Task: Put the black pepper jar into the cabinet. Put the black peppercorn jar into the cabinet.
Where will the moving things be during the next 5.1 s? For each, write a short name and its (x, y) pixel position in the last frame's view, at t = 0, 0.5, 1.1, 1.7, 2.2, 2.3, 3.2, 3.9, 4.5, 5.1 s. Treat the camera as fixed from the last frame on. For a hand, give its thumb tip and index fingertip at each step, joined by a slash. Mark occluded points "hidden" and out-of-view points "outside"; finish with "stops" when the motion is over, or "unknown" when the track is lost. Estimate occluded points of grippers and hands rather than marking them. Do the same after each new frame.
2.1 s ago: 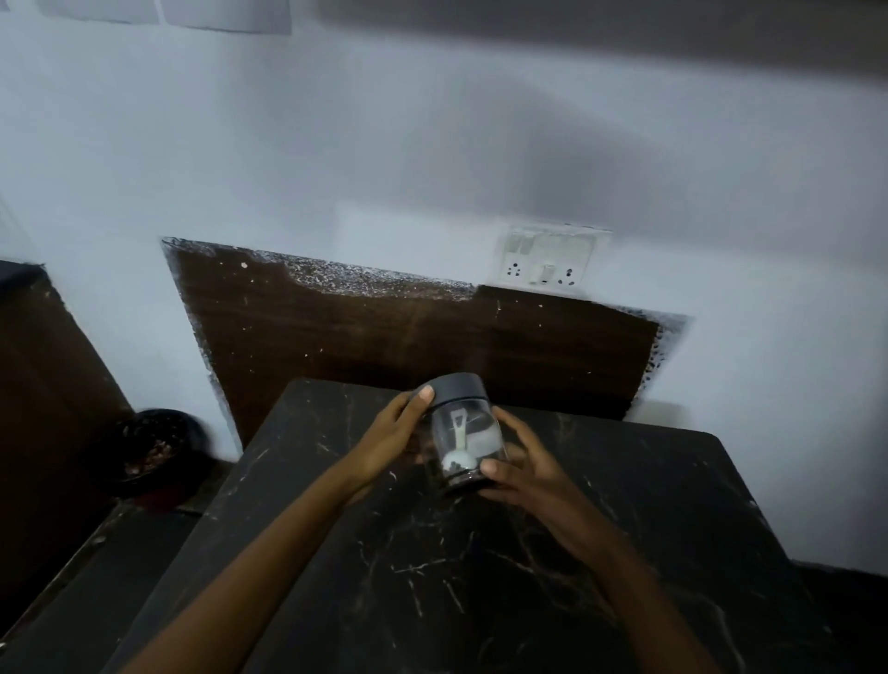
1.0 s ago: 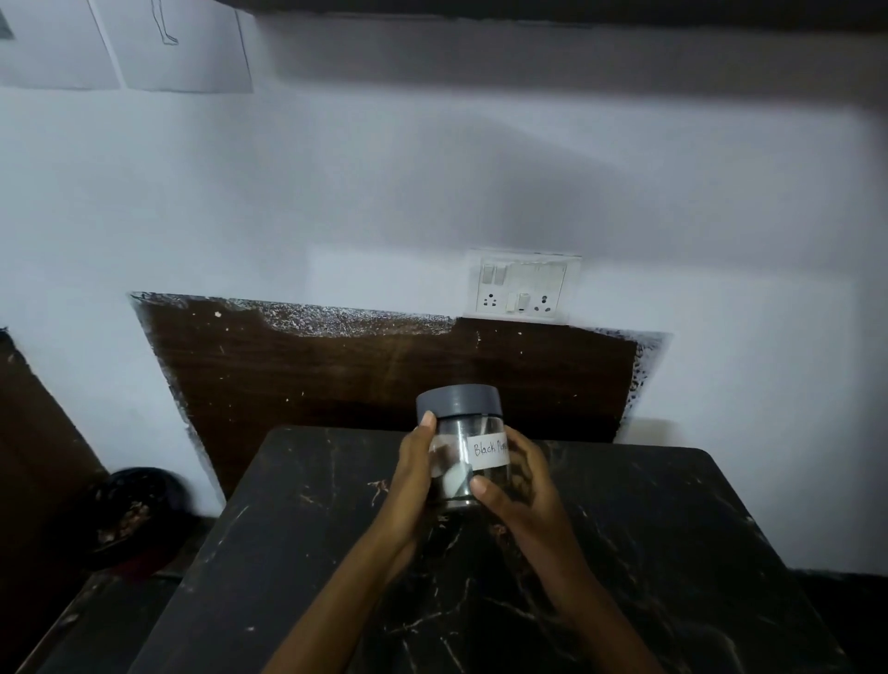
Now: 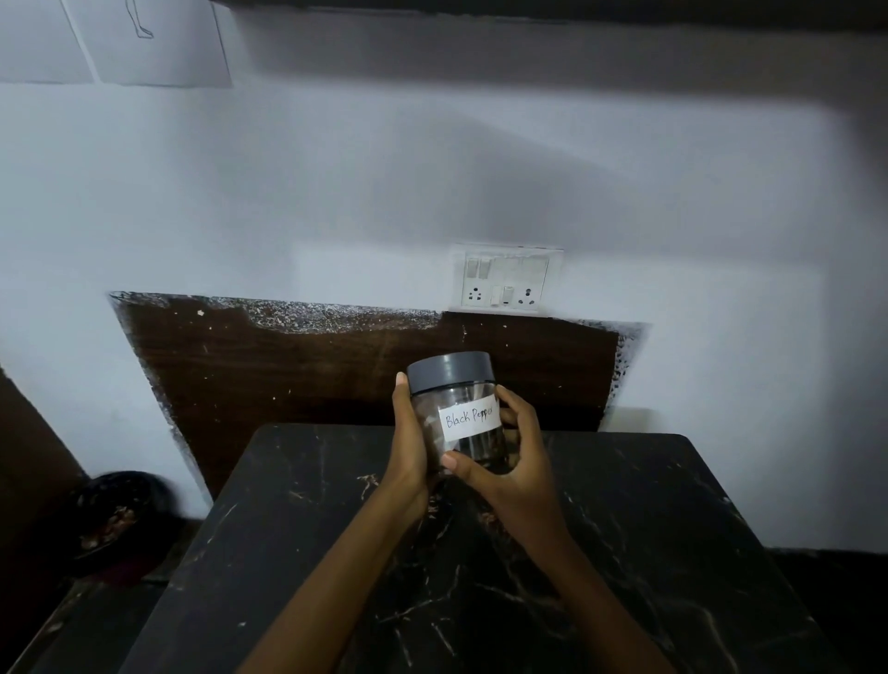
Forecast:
black pepper jar with grey lid: (459, 414) (493, 375) (784, 13) outside outside outside outside stops
black peppercorn jar with steel lid: hidden (418, 439) (418, 439) (418, 439) (418, 439) (418, 439) (418, 439) (418, 439) (424, 438) (480, 441)
left hand: (407, 374)/(466, 389) (446, 336)/(499, 354) (815, 6)/outside (625, 6)/outside (594, 56)/outside (594, 58)/outside (559, 205)/(566, 154) (420, 439)/(411, 412) (413, 459)/(406, 417) (478, 501)/(457, 388)
right hand: (445, 463)/(490, 385) (475, 421)/(536, 352) (746, 73)/outside outside outside outside (607, 186)/(643, 129) (429, 441)/(434, 404) (422, 449)/(434, 419) (486, 405)/(478, 403)

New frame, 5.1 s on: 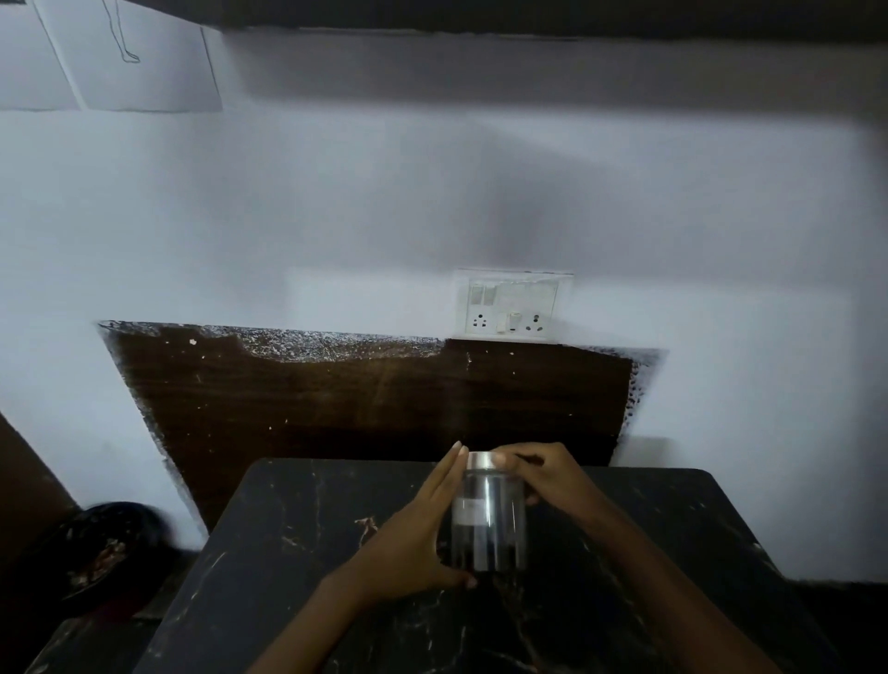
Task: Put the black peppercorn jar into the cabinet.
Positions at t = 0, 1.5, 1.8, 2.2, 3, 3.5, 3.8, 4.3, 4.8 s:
black peppercorn jar with steel lid: (488, 511) (518, 526) (524, 532) (528, 530) (535, 530) (599, 370) (753, 139) outside outside
left hand: (487, 576)/(462, 442) (516, 604)/(481, 425) (537, 616)/(497, 429) (530, 613)/(489, 423) (533, 608)/(504, 428) (582, 450)/(574, 261) (686, 253)/outside (582, 134)/outside (602, 119)/outside
right hand: (495, 457)/(485, 453) (540, 604)/(538, 422) (532, 610)/(530, 426) (544, 613)/(536, 427) (554, 618)/(537, 425) (599, 467)/(615, 262) (703, 277)/(789, 1) outside outside

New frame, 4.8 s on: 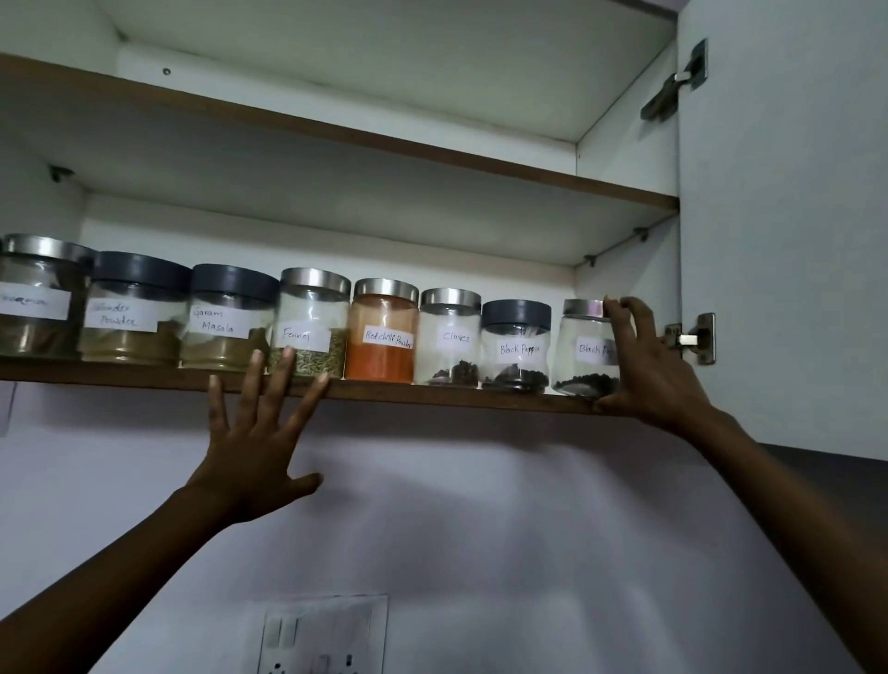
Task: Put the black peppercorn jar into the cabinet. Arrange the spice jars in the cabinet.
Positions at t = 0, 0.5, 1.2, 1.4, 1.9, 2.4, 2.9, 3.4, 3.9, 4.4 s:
black peppercorn jar with steel lid: (588, 349) (589, 351) (581, 348) (580, 348) (569, 346) stops
brown spice jar with steel lid: outside outside outside outside outside outside (1, 294) (13, 295) (21, 298) (42, 309)
cinnamon jar with steel lid: (40, 297) (40, 297) (40, 297) (40, 297) (40, 297) (40, 297) (40, 297) (32, 296) (22, 298) (62, 310)
left hand: (328, 482)/(323, 374) (329, 485)/(325, 375) (325, 493)/(325, 372) (317, 506)/(325, 373) (184, 486)/(211, 379) outside outside outside outside outside
right hand: (589, 410)/(605, 298) (583, 359)/(621, 302) (570, 357)/(603, 338) (560, 366)/(614, 343) (418, 389)/(432, 339) (213, 383)/(222, 326) (36, 286)/(69, 262) (22, 314)/(57, 243) (7, 322)/(49, 237) (65, 320)/(78, 255)

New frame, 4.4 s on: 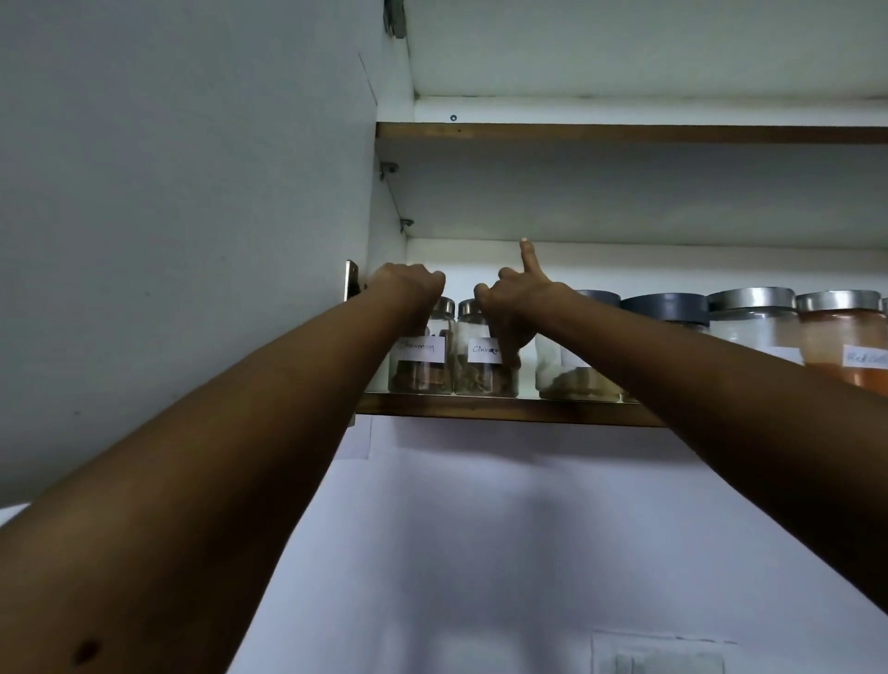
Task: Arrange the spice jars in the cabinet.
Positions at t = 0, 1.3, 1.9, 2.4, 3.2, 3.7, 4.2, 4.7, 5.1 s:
brown spice jar with steel lid: (422, 347) (429, 359) (431, 359) hidden hidden hidden hidden hidden (460, 346)
cinnamon jar with steel lid: (487, 349) (469, 359) stops
coriander powder jar with grey lid: (580, 353) (580, 353) (580, 353) (580, 353) (579, 347) (576, 347) (569, 349) (563, 349) (548, 353)
garam masala jar with grey lid: (666, 327) (666, 327) (666, 327) (666, 327) (665, 351) (655, 349) (644, 350) (639, 351) (620, 356)
left hand: (411, 325)/(425, 284) (421, 342)/(418, 307) (421, 346)/(418, 292) (457, 319)/(445, 316) (595, 283)/(597, 254) (595, 312)/(593, 295) (577, 325)/(578, 297) (574, 318)/(583, 295) (558, 316)/(568, 308)
right hand: (498, 358)/(483, 296) (467, 359)/(464, 320) (475, 349)/(465, 309) (464, 293)/(465, 296) (667, 264)/(656, 262) (688, 306)/(680, 304) (662, 313)/(656, 303) (668, 322)/(658, 308) (640, 332)/(628, 307)

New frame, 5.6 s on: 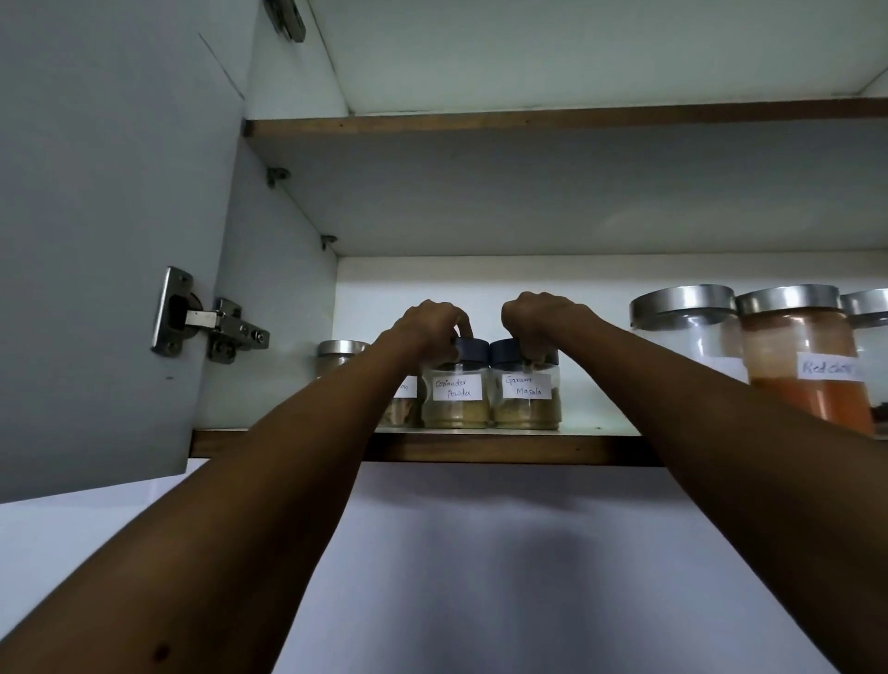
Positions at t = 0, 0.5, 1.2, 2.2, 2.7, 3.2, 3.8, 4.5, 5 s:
garam masala jar with grey lid: (526, 384) (525, 387) (526, 389) (550, 378) stops
fennel jar with steel lid: (690, 341) (690, 341) (690, 341) (690, 341) (690, 341) (707, 361) (692, 364) (640, 379) (620, 384)
red chilli powder jar with steel lid: (805, 359) (805, 359) (805, 359) (805, 359) (805, 359) (808, 361) (780, 364) (705, 376) (672, 383)
left hand: (454, 348)/(467, 340) (457, 354)/(467, 348) (466, 362)/(478, 332) (503, 377)/(495, 373) (637, 324)/(626, 280) (701, 313)/(696, 273) (647, 305)/(676, 285) (601, 335)/(620, 316) (588, 350)/(601, 330)
right hand: (528, 342)/(518, 327) (526, 349)/(522, 336) (500, 331)/(511, 331) (529, 299)/(555, 306) (686, 259)/(665, 224) (836, 288)/(807, 292) (798, 306)/(778, 299) (698, 329)/(692, 317) (666, 340)/(659, 328)

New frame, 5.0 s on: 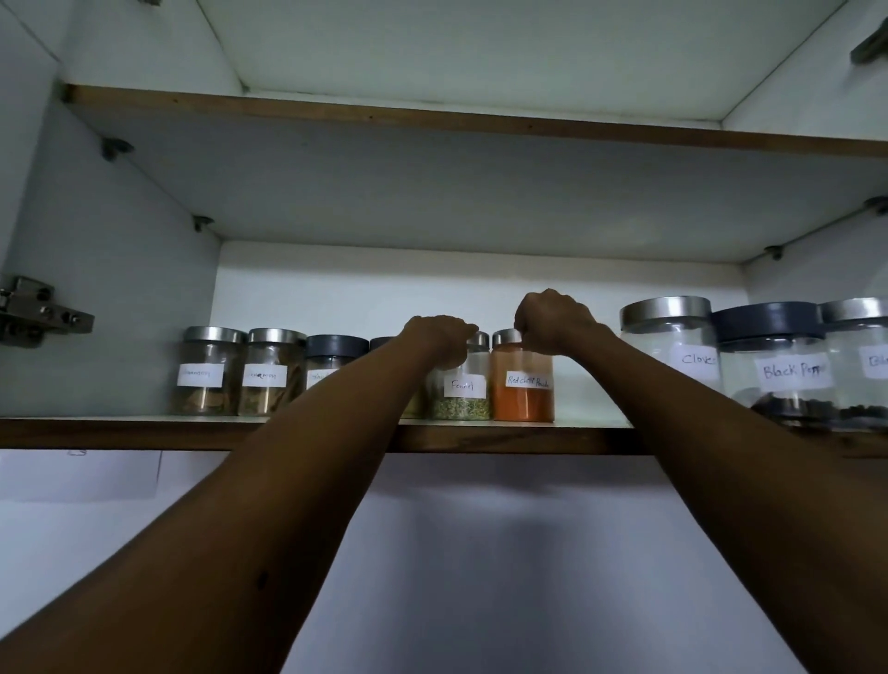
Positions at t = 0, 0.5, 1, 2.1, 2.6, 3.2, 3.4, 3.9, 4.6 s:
black pepper jar with grey lid: (777, 364) (777, 364) (777, 364) (777, 364) (777, 364) (780, 366) (764, 367) (721, 370) (672, 377)
fennel jar with steel lid: (461, 377) (459, 380) (458, 382) (597, 361) stops
cloves jar with steel lid: (672, 356) (672, 356) (672, 356) (672, 356) (674, 363) (665, 363) (657, 364) (632, 366) (597, 372)
left hand: (450, 344)/(470, 325) (451, 351)/(468, 331) (453, 361)/(470, 323) (575, 305)/(555, 291) (698, 298)/(671, 243) (677, 295)/(673, 290) (669, 298)/(665, 288) (619, 315)/(625, 297) (572, 346)/(586, 323)
right hand: (521, 336)/(519, 325) (524, 344)/(526, 349) (515, 352)/(518, 352) (608, 345)/(615, 333) (720, 270)/(719, 238) (770, 282)/(782, 316) (768, 296)/(745, 305) (731, 308)/(714, 315) (680, 332)/(671, 330)

